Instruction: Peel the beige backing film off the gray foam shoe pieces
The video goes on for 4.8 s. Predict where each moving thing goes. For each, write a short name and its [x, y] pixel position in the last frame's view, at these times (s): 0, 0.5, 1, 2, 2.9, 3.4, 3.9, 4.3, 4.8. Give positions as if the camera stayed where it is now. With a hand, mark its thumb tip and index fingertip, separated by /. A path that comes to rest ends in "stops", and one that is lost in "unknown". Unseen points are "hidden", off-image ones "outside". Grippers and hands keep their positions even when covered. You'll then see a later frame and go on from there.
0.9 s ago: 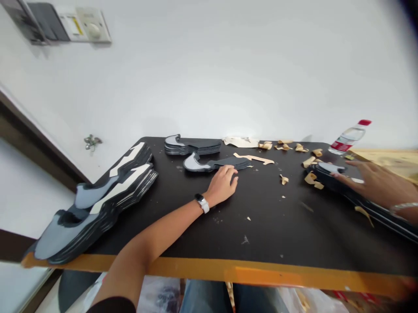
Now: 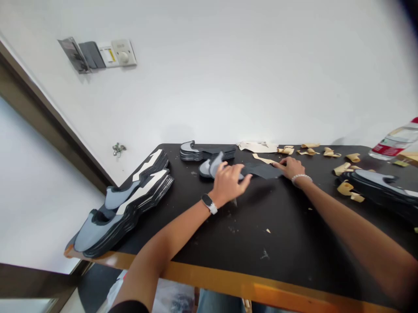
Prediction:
gray and black foam shoe piece: [245, 170] [262, 205] [252, 208] stops
white strip with beige backing: [269, 161] [279, 166] [267, 188] [265, 192] [265, 193] [270, 195] [277, 194] [277, 193] [275, 197]
left hand: [250, 178]/[245, 170] [277, 210]/[270, 200] [265, 195]/[268, 199] [268, 200]/[270, 201] [268, 201]/[268, 203] [270, 203]/[269, 208] [279, 205]/[275, 205] [275, 202]/[273, 201] [268, 199]/[270, 193]
right hand: [273, 164]/[280, 165] [286, 175]/[286, 166] [275, 202]/[268, 194] [274, 203]/[271, 202] [273, 204]/[267, 201] [275, 206]/[271, 206] [278, 203]/[276, 203] [278, 202]/[277, 203] [279, 199]/[280, 204]

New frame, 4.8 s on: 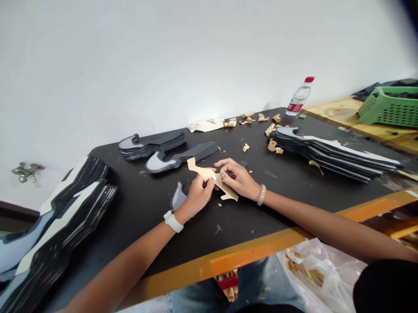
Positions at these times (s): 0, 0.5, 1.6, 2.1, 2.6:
white strip with beige backing: [213, 177] [211, 173] [222, 187] [213, 178] [207, 191]
curled beige backing scrap: hidden [229, 163] [228, 166] [227, 160] [244, 153]
right hand: [221, 175]/[223, 179] [233, 155]/[228, 157] [232, 155]/[234, 161] [233, 154]/[234, 160] [255, 140]/[256, 143]

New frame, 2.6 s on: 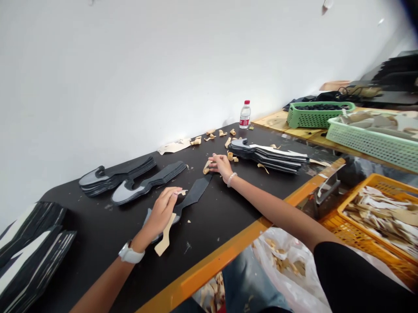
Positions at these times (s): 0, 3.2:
white strip with beige backing: [174, 211] [183, 200]
left hand: [176, 193]/[183, 190] [164, 182]/[179, 186]
right hand: [214, 155]/[215, 157] [188, 185]/[185, 170]

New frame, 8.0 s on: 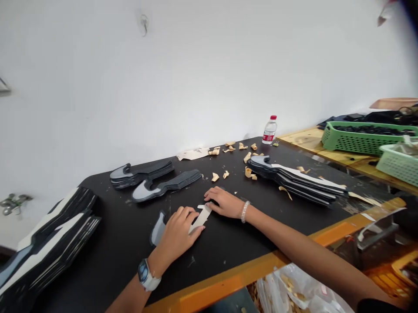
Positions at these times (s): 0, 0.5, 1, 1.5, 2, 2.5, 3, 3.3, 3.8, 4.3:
white strip with beige backing: [200, 220] [205, 216] [201, 212] [203, 215] [203, 216] [202, 218] [201, 215] [199, 215] [197, 209] [203, 199]
small beige backing sliver: hidden hidden hidden hidden hidden hidden [211, 194] [224, 180] [234, 200] [234, 200]
left hand: [201, 226]/[201, 216] [203, 227]/[201, 218] [199, 220]/[198, 219] [195, 215]/[198, 221] [196, 215]/[201, 218] [197, 216]/[200, 221] [196, 216]/[201, 209] [193, 213]/[195, 204] [189, 214]/[192, 204] [202, 216]/[191, 194]
right hand: [208, 205]/[205, 203] [210, 208]/[210, 207] [202, 216]/[194, 207] [203, 213]/[198, 212] [204, 213]/[198, 213] [203, 213]/[201, 213] [212, 196]/[211, 197] [223, 180]/[225, 186] [200, 218]/[205, 221] [209, 195]/[208, 194]

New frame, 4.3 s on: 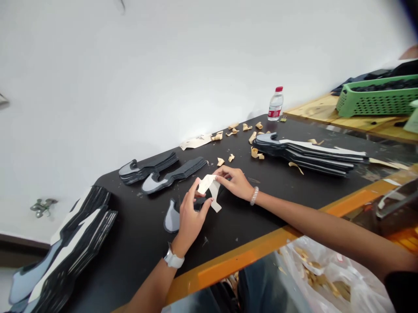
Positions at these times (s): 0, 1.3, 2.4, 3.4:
white strip with beige backing: [210, 185] [209, 178] [216, 196] [197, 185]
left hand: [210, 200]/[196, 180] [207, 199]/[208, 186] [216, 207]/[206, 189] [207, 201]/[209, 205]
right hand: [215, 179]/[213, 179] [212, 188]/[211, 191] [211, 197]/[215, 195] [208, 202]/[210, 200]

